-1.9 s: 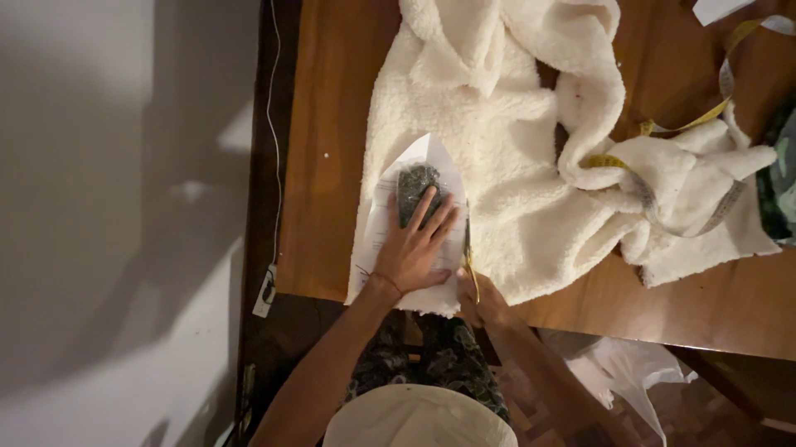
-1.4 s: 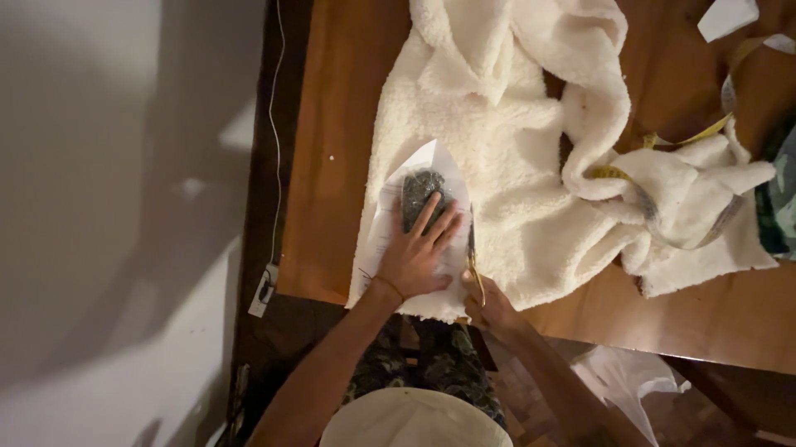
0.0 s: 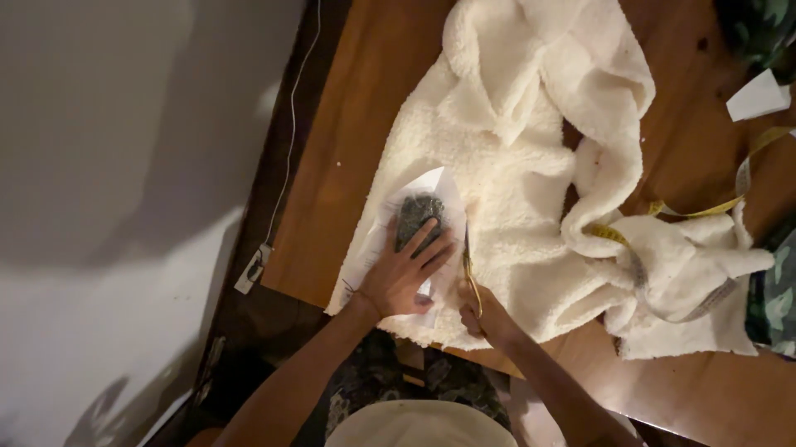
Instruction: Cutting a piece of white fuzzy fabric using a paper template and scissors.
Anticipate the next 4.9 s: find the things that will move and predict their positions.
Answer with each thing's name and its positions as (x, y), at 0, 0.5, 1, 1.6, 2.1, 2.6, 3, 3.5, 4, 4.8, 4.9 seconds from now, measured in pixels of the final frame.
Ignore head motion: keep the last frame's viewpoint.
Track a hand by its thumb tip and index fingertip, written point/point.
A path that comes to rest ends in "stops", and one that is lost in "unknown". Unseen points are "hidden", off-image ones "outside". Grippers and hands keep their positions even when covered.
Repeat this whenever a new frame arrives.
gold-handled scissors: (469, 267) (471, 263) (473, 256) (470, 249) (471, 250) (474, 240) (473, 235) (472, 225) (470, 213) (470, 196) (468, 194)
left hand: (430, 307)/(453, 246) (432, 305)/(454, 245) (432, 301)/(453, 244) (471, 252)/(457, 199) (450, 246)/(443, 192) (450, 247)/(440, 189) stops
right hand: (466, 282)/(465, 303) (467, 276)/(468, 296) (470, 277)/(475, 291) (470, 268)/(473, 288) (474, 270)/(468, 282) (476, 259)/(480, 279) (478, 254)/(476, 267) (477, 246)/(483, 262) (479, 229)/(486, 249) (478, 212)/(487, 231) (476, 209)/(483, 226)

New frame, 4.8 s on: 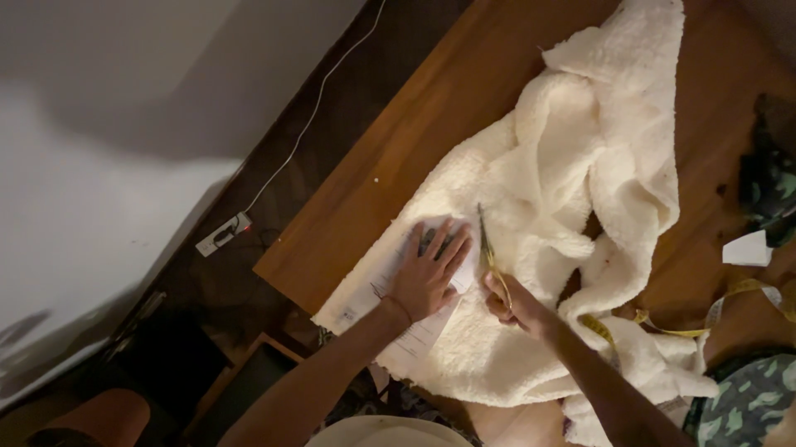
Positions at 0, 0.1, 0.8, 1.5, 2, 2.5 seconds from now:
gold-handled scissors: (489, 256) (488, 254) (489, 247) (490, 314) (481, 329) (543, 400)
left hand: (453, 295)/(469, 239) (454, 296)/(468, 239) (455, 295)/(470, 239) (453, 292)/(470, 240) (446, 311)/(478, 270) outside
right hand: (489, 272)/(489, 292) (489, 270)/(488, 287) (487, 274)/(482, 278) (474, 346)/(483, 343) (454, 352)/(468, 349) outside

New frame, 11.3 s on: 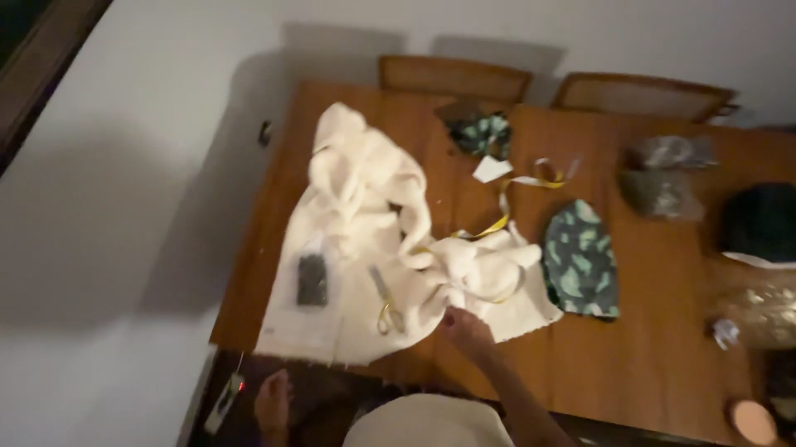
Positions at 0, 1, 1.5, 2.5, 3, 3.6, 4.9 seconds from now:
gold-handled scissors: (386, 302) (390, 291) (401, 291) (325, 340) (333, 342) (365, 342) (410, 393)
left hand: (282, 379)/(283, 376) (249, 366)/(252, 363) (269, 339)/(270, 319) (270, 348)/(281, 326) (269, 353)/(282, 330) (316, 295)/(321, 284) (361, 283)/(360, 281)
right hand: (442, 321)/(446, 320) (386, 317)/(404, 297) (403, 312)/(412, 308) (319, 364)/(321, 359) (328, 358)/(329, 359) (354, 368)/(354, 368) (401, 405)/(393, 402)

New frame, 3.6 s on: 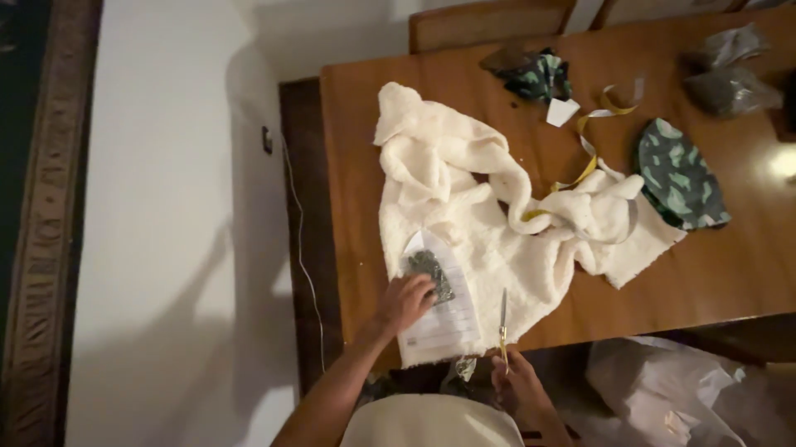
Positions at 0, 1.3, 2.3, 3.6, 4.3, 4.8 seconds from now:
gold-handled scissors: (502, 332) (529, 370) (510, 312) (493, 333) (491, 339) (533, 315)
left hand: (434, 299)/(433, 287) (467, 275)/(464, 274) (396, 322)/(394, 320) (405, 360)/(402, 371) unknown
right hand: (495, 361)/(491, 361) (521, 384)/(510, 383) (504, 327)/(494, 348) (486, 352)/(484, 364) (497, 352)/(486, 368) (527, 324)/(521, 333)

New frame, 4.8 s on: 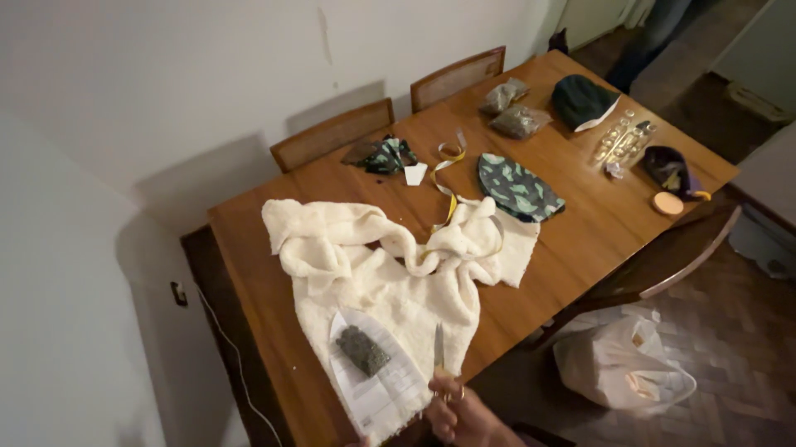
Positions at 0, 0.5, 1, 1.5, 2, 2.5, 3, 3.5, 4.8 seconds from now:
gold-handled scissors: (440, 368) outside outside outside outside outside outside outside outside
right hand: (441, 378)/(440, 389) (428, 427)/outside outside outside outside outside outside outside outside

